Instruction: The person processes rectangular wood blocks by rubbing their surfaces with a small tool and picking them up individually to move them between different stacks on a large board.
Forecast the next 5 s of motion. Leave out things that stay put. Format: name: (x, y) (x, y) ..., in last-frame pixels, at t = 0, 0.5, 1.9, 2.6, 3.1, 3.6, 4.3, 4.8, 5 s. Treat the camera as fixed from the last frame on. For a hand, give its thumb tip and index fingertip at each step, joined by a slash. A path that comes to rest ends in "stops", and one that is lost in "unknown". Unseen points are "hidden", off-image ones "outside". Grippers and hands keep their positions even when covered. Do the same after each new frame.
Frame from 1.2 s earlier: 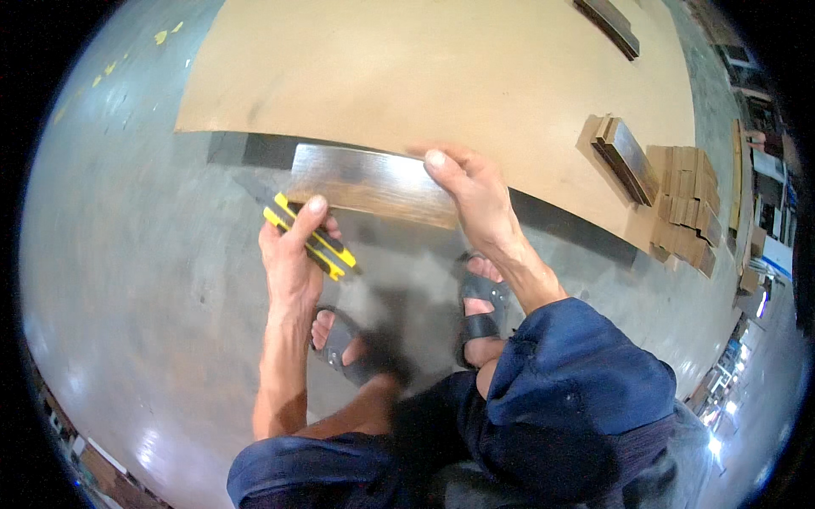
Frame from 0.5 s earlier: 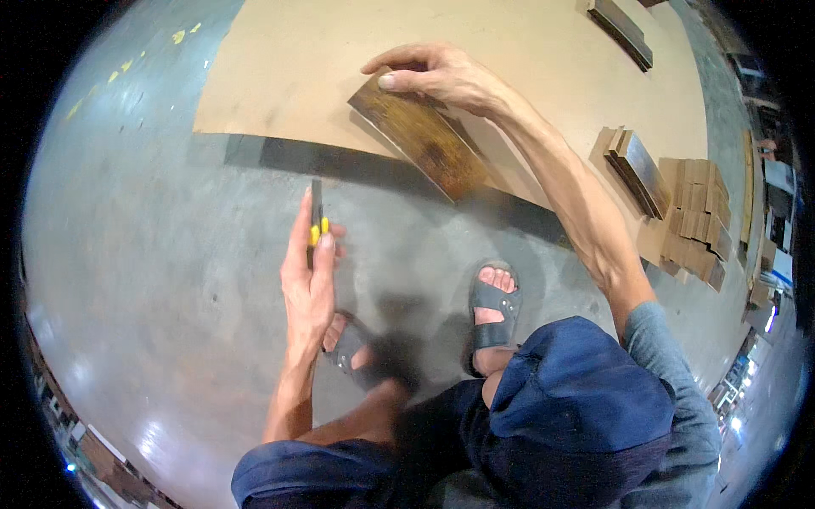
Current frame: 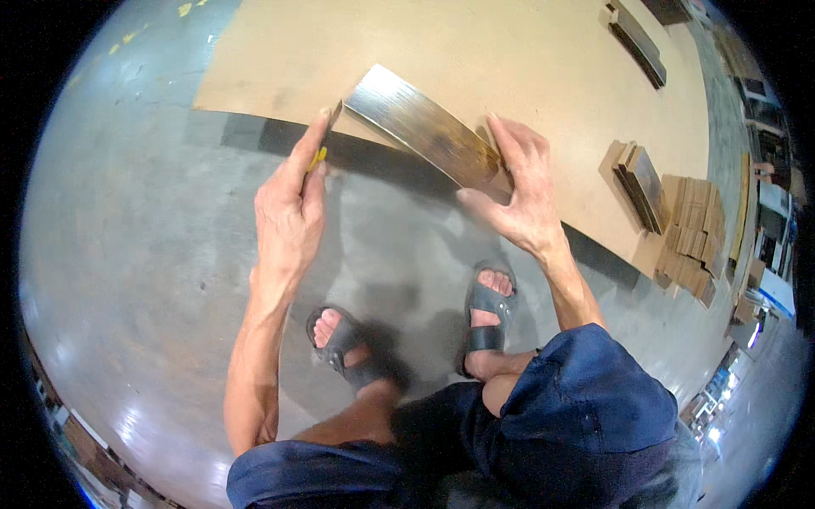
glossy brown wood block: (425, 129) (408, 131) (415, 136) (419, 178) (416, 186) (411, 184) (408, 173) (400, 198) (403, 221)
yellow and black utility knife: (318, 155) hidden (431, 261) (389, 234) hidden hidden (409, 284) (271, 212) (224, 186)
left hand: (316, 168)/(324, 115) (326, 169)/(350, 109) (423, 264)/(461, 223) (385, 205)/(368, 166) (345, 168)/(348, 112) (371, 212)/(385, 141) (397, 298)/(452, 264) (354, 235)/(383, 173) (245, 168)/(236, 137)
right hand: (468, 188)/(489, 124) (446, 177)/(444, 126) (469, 151)/(449, 124) (444, 191)/(442, 147) (441, 185)/(427, 158) (435, 183)/(418, 153) (439, 172)/(420, 148) (436, 197)/(419, 171) (449, 226)/(427, 184)

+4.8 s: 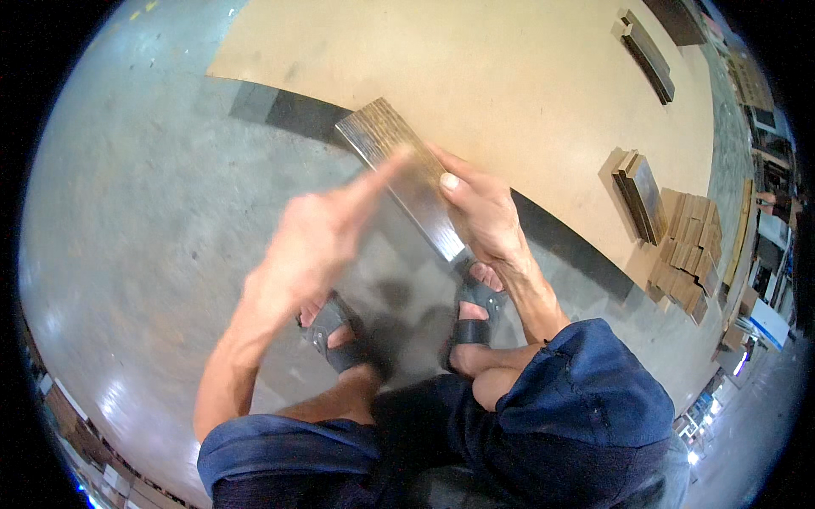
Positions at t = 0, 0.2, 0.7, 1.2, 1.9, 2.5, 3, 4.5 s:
glossy brown wood block: (407, 178) (410, 198) (392, 228) (397, 147) (419, 170) (427, 170) (429, 167) (427, 144)
yellow and black utility knife: (278, 176) (234, 146) (311, 208) (314, 217) hidden hidden hidden (397, 258)
left hand: (358, 208)/(395, 149) (258, 128)/(253, 100) (343, 182)/(335, 169) (322, 168)/(307, 172) (328, 159)/(343, 110) (340, 182)/(364, 123) (344, 187)/(379, 128) (396, 291)/(455, 251)
right hand: (444, 180)/(430, 155) (455, 206)/(437, 165) (399, 189)/(402, 196) (461, 189)/(432, 154) (435, 144)/(409, 128) (442, 138)/(415, 124) (441, 133)/(411, 118) (446, 121)/(422, 105)

